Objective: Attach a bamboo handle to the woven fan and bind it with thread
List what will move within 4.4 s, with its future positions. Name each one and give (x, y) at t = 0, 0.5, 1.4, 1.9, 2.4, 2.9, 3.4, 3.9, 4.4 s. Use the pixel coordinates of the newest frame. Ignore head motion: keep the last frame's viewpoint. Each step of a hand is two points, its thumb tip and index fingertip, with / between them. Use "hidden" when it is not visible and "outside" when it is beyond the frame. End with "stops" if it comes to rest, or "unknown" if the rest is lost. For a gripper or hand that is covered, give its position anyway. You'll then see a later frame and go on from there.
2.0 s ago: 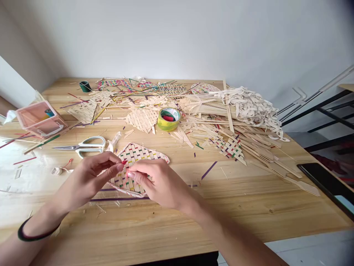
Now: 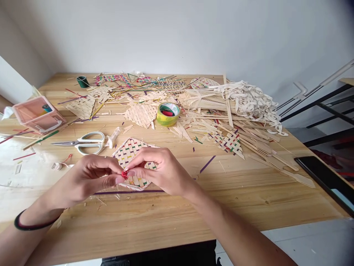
small red thread spool: (124, 174) (123, 159) (128, 172) (123, 158) (126, 167) (127, 164) (129, 160) (126, 163) (123, 159)
left hand: (124, 180)/(121, 186) (123, 164)/(123, 171) (123, 172)/(130, 179) (121, 162)/(121, 169) (126, 167)/(127, 174) (125, 166)/(128, 169) (128, 169)/(130, 167) (128, 162)/(126, 166) (125, 158)/(123, 162)
right hand: (125, 172)/(124, 174) (128, 167)/(126, 171) (131, 166)/(130, 172) (130, 165)/(129, 169) (130, 163)/(129, 169) (130, 164)/(130, 169) (131, 160)/(131, 165) (131, 164)/(130, 168) (135, 190)/(135, 197)

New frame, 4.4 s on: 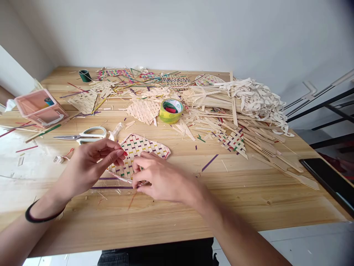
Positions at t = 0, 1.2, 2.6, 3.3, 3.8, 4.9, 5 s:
small red thread spool: (124, 154) (128, 169) (124, 164) hidden hidden hidden hidden
left hand: (126, 152)/(124, 157) (128, 165)/(126, 171) (125, 159)/(125, 163) (96, 93)/(96, 95) unknown
right hand: (136, 185)/(135, 192) (134, 157)/(134, 160) (141, 146)/(134, 151) (167, 121)/(159, 127) (155, 150)/(152, 162) (162, 155)/(160, 161) (163, 157)/(161, 161)

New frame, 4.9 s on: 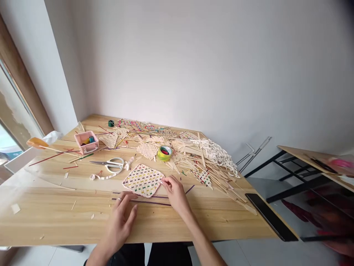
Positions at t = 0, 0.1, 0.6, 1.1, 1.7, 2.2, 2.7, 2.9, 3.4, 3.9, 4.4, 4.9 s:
woven bamboo fan: (143, 180) (143, 180) (144, 180) (156, 193) (159, 201) (154, 196) (149, 174) (141, 169) (153, 188) (159, 201) (167, 203) (171, 201)
paddle-shaped bamboo handle: (243, 205) (243, 205) (243, 205) (243, 205) (243, 205) (243, 205) (243, 205) (242, 202) (239, 193) (235, 184) (185, 169) (180, 176)
left hand: (135, 203)/(138, 200) (135, 203)/(138, 202) (134, 202)/(136, 203) (145, 210)/(135, 203) (142, 205)/(135, 201) (138, 203)/(131, 199) (140, 167)/(129, 163) (139, 153)/(132, 148) (153, 168)/(145, 165) (157, 173)/(154, 170) (172, 184)/(166, 187) (173, 192)/(172, 198)
right hand: (162, 181)/(160, 185) (163, 182)/(161, 186) (157, 184)/(156, 188) (168, 196)/(167, 200) (178, 199)/(175, 204) (219, 177)/(215, 183) (203, 167)/(203, 167) (217, 165)/(217, 166) (218, 185)/(219, 183) (223, 166)/(227, 165) (195, 156)/(192, 158) (187, 163)/(187, 165)

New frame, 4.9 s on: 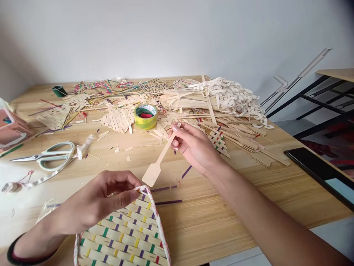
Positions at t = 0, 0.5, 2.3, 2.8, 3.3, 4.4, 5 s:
woven bamboo fan: (123, 235) (119, 245) (121, 241) (111, 167) (111, 147) (75, 127) (29, 127)
paddle-shaped bamboo handle: (163, 154) (160, 161) (146, 158) (151, 137) (156, 125) (125, 116) (117, 143)
left hand: (142, 194)/(145, 201) (146, 199)/(145, 209) (140, 182)/(136, 190) (90, 135)/(86, 137) (75, 130)/(69, 133) (104, 153)/(114, 175) (82, 138)/(90, 147)
right hand: (169, 128)/(174, 131) (166, 130)/(172, 132) (156, 157)/(157, 159) (162, 146)/(160, 138) (151, 151)/(153, 151) (113, 146)/(126, 156) (126, 152)/(132, 164)

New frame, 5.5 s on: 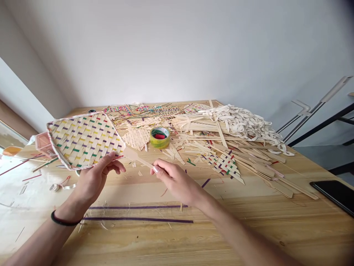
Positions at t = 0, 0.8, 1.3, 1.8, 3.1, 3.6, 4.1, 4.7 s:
woven bamboo fan: (86, 140) (93, 140) (92, 139) (85, 137) (95, 140) (92, 138) (96, 140) (99, 140)
paddle-shaped bamboo handle: (143, 161) (147, 168) (147, 170) (148, 169) (154, 166) stops
left hand: (117, 152)/(120, 157) (128, 159)/(126, 163) (127, 159)/(124, 161) (128, 161)/(124, 161) (128, 162)/(124, 170) (128, 163)/(128, 169) (129, 163)/(128, 170) (129, 165)/(126, 172)
right hand: (151, 166)/(154, 177) (146, 171)/(155, 183) (146, 173)/(147, 185) (148, 170)/(154, 184) (151, 164)/(148, 176) (151, 164)/(150, 179) (151, 166)/(148, 178) (150, 167)/(151, 182)

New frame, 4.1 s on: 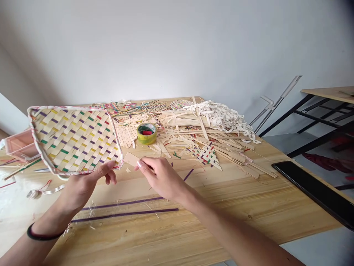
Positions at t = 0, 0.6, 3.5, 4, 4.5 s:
woven bamboo fan: (76, 140) (80, 140) (89, 142) (86, 143) (91, 148)
left hand: (115, 162)/(114, 168) (114, 163)/(112, 171) (120, 169)/(119, 182) (118, 166)/(117, 183) (115, 164)/(116, 181)

